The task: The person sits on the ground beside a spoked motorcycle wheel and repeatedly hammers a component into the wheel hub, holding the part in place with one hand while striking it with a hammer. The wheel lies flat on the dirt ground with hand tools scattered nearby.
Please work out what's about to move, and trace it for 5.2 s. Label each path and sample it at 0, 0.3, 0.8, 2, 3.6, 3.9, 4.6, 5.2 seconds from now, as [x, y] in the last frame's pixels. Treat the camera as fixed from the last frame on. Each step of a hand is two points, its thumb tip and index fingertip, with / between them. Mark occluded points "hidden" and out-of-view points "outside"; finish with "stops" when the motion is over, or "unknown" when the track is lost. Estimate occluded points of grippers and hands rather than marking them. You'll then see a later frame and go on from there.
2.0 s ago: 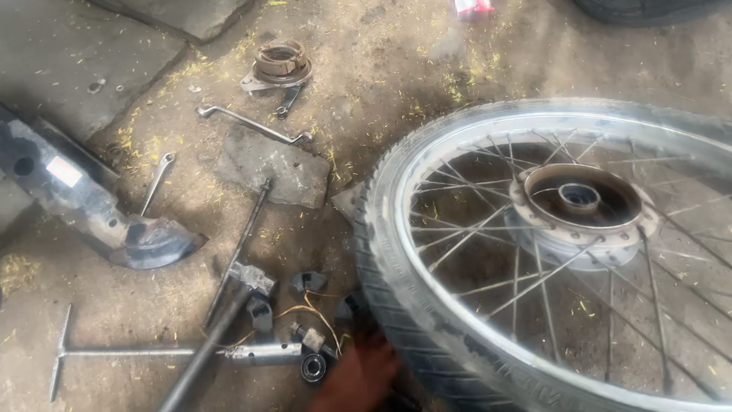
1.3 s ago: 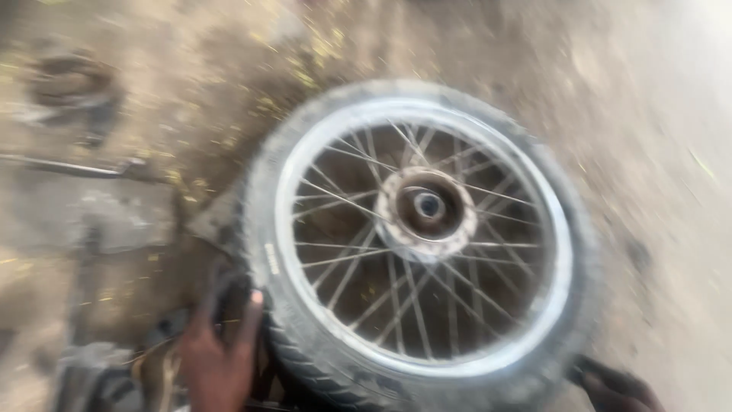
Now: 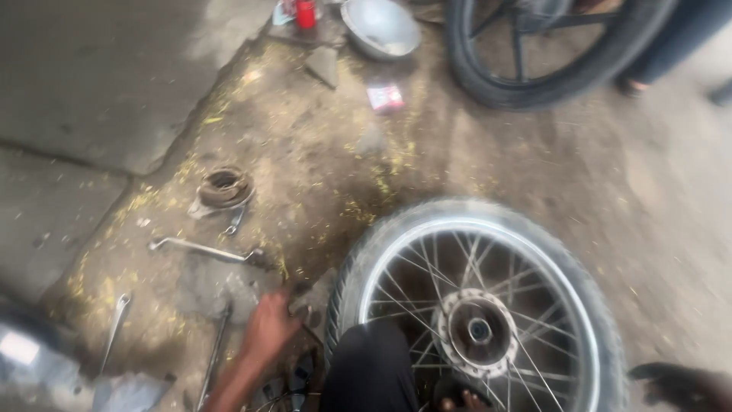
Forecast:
long-handled steel hammer: [244, 397] [244, 397] hidden hidden [236, 398] [305, 350] [472, 232] [471, 227]
thin metal punch: hidden hidden [500, 291] [496, 304] [489, 295] [482, 287] stops
left hand: [307, 310]/[305, 283] [325, 330]/[315, 316] [376, 259]/[373, 247] [402, 269]/[397, 257] outside/[218, 402] [229, 374]/[219, 352] [471, 246]/[455, 251] [465, 242]/[463, 238]

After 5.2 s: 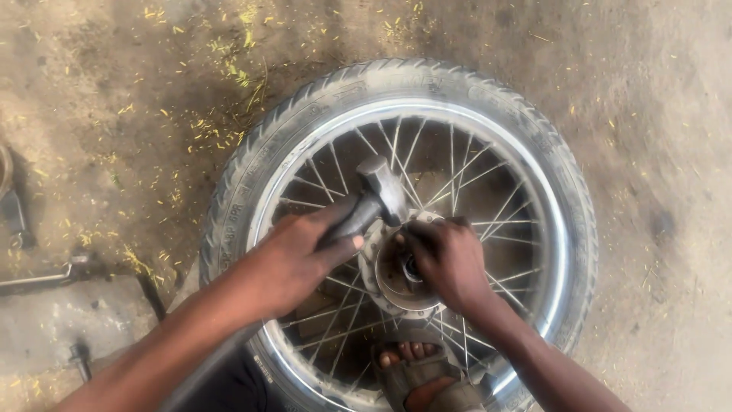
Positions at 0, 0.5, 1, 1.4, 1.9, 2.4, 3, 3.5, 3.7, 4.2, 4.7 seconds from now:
long-handled steel hammer: [360, 215] [344, 217] [332, 181] [323, 174] [329, 179] [328, 182] [360, 196] [354, 177] [352, 185] [350, 189] [349, 191]
left hand: [357, 242]/[361, 206] [340, 248]/[345, 214] [334, 209]/[333, 178] [323, 205]/[326, 163] [327, 205]/[338, 171] [326, 209]/[334, 175] [351, 227]/[362, 208] [350, 207]/[356, 182] [346, 214]/[350, 195] [345, 219]/[348, 191] [345, 220]/[350, 199]

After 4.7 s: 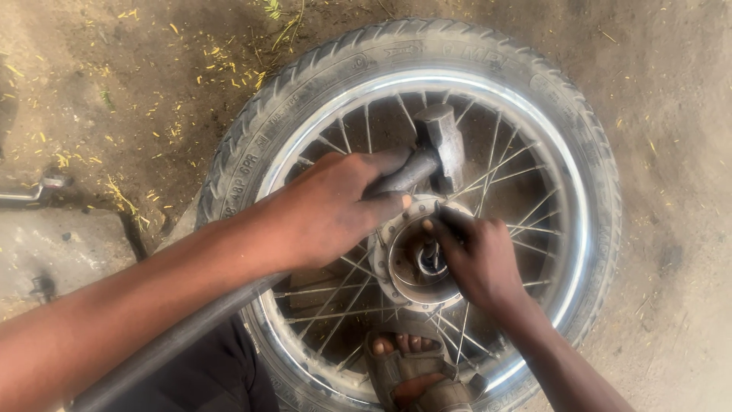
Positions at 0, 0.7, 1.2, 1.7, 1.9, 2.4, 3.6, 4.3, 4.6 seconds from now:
long-handled steel hammer: [408, 173] [410, 175] [400, 182] [387, 161] [390, 146] [396, 163] [436, 163] [452, 122] [457, 99]
thin metal punch: [437, 237] [435, 232] [438, 235] [440, 239] [437, 233] [448, 214] [445, 228] [446, 231] [438, 233]
left hand: [403, 206]/[402, 181] [411, 206]/[411, 172] [393, 215]/[393, 183] [382, 197]/[383, 167] [391, 185]/[395, 150] [398, 197]/[397, 158] [431, 197]/[428, 150] [448, 157]/[446, 114] [446, 136]/[412, 146]
right hand: [438, 226]/[430, 225] [437, 221]/[436, 212] [438, 222]/[431, 225] [435, 222]/[429, 220] [430, 222]/[427, 219] [439, 219]/[439, 212] [445, 214]/[446, 209] [445, 222]/[438, 219] [440, 222]/[437, 214]

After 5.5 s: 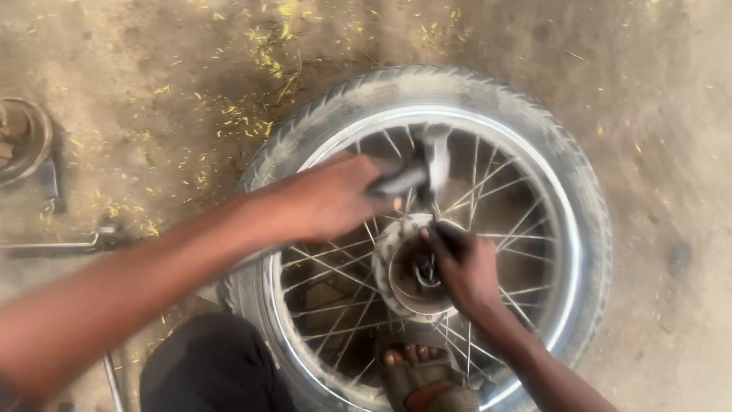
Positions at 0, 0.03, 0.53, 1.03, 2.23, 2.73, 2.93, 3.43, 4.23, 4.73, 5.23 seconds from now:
long-handled steel hammer: [400, 181] [393, 173] [393, 184] [420, 187] [425, 168] [386, 150] [373, 165] [402, 174] [436, 152] [428, 149] [366, 156]
thin metal punch: [432, 250] [429, 250] [426, 245] [427, 247] [435, 255] [426, 254] [429, 246] [431, 248] [430, 247] [430, 244] [448, 242]
left hand: [389, 204]/[397, 177] [388, 201]/[398, 172] [394, 214]/[392, 170] [410, 213]/[422, 185] [406, 193]/[407, 180] [381, 182]/[382, 146] [372, 193]/[376, 165] [399, 205]/[400, 168] [428, 181]/[421, 166] [429, 176]/[429, 145] [390, 197]/[366, 158]
right hand: [422, 235]/[420, 230] [423, 235]/[421, 232] [428, 222]/[425, 228] [424, 230]/[422, 238] [422, 242]/[421, 236] [423, 237]/[423, 234] [428, 232]/[423, 238] [432, 232]/[431, 230] [431, 236]/[426, 235] [429, 228]/[425, 229] [440, 241]/[429, 242]

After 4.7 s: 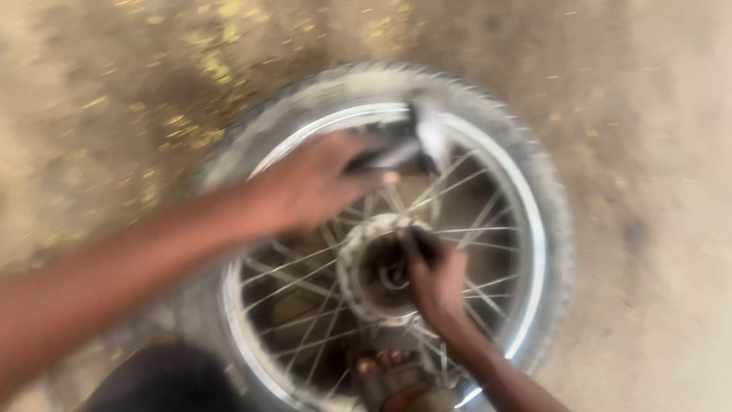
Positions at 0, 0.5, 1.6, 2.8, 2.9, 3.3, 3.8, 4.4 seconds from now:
long-handled steel hammer: [391, 154] [328, 166] [130, 293] hidden hidden [304, 241] [303, 223] [302, 222]
thin metal punch: [406, 250] [423, 247] hidden [531, 283] [497, 285] [423, 285] [407, 296] [413, 291]
wire-spoked motorcycle wheel: [389, 265] [389, 265] [381, 252] [387, 302] stops
left hand: [392, 183]/[394, 150] [353, 207]/[330, 166] [169, 302]/[151, 308] outside/[10, 382] unknown
right hand: [403, 234]/[401, 235] [415, 247]/[405, 248] [508, 350]/[534, 344] [544, 277]/[530, 258] [514, 277]/[500, 262] [432, 287]/[431, 266] [414, 294]/[411, 281] [415, 288]/[404, 284]

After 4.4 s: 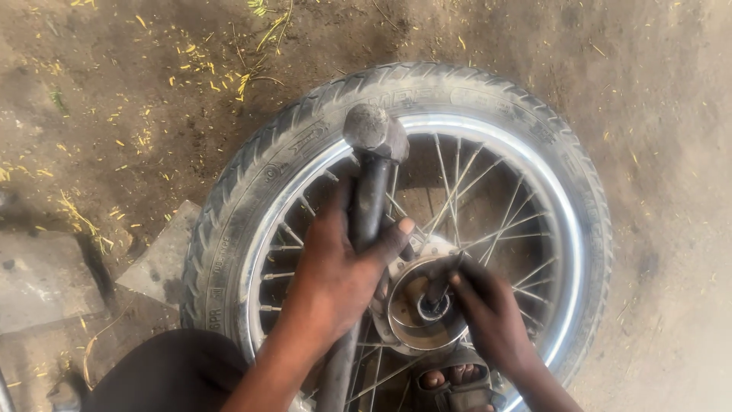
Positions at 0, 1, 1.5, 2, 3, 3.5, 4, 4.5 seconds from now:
long-handled steel hammer: [368, 195] [386, 190] [427, 210] [399, 262] [411, 217] [422, 218] [415, 217] [405, 217]
thin metal punch: [450, 282] [441, 274] [424, 271] [428, 282] [433, 272] [422, 266] stops
left hand: [408, 228]/[384, 205] [421, 213]/[400, 207] [458, 225]/[423, 229] [434, 255]/[379, 269] [431, 209]/[367, 259] [441, 209]/[371, 256] [436, 206]/[368, 253] [421, 202]/[366, 239]
right hand: [455, 278]/[439, 272] [442, 270]/[428, 267] [429, 273]/[422, 259] [433, 279]/[421, 267] [438, 267]/[425, 252] [426, 261]/[414, 251] stops

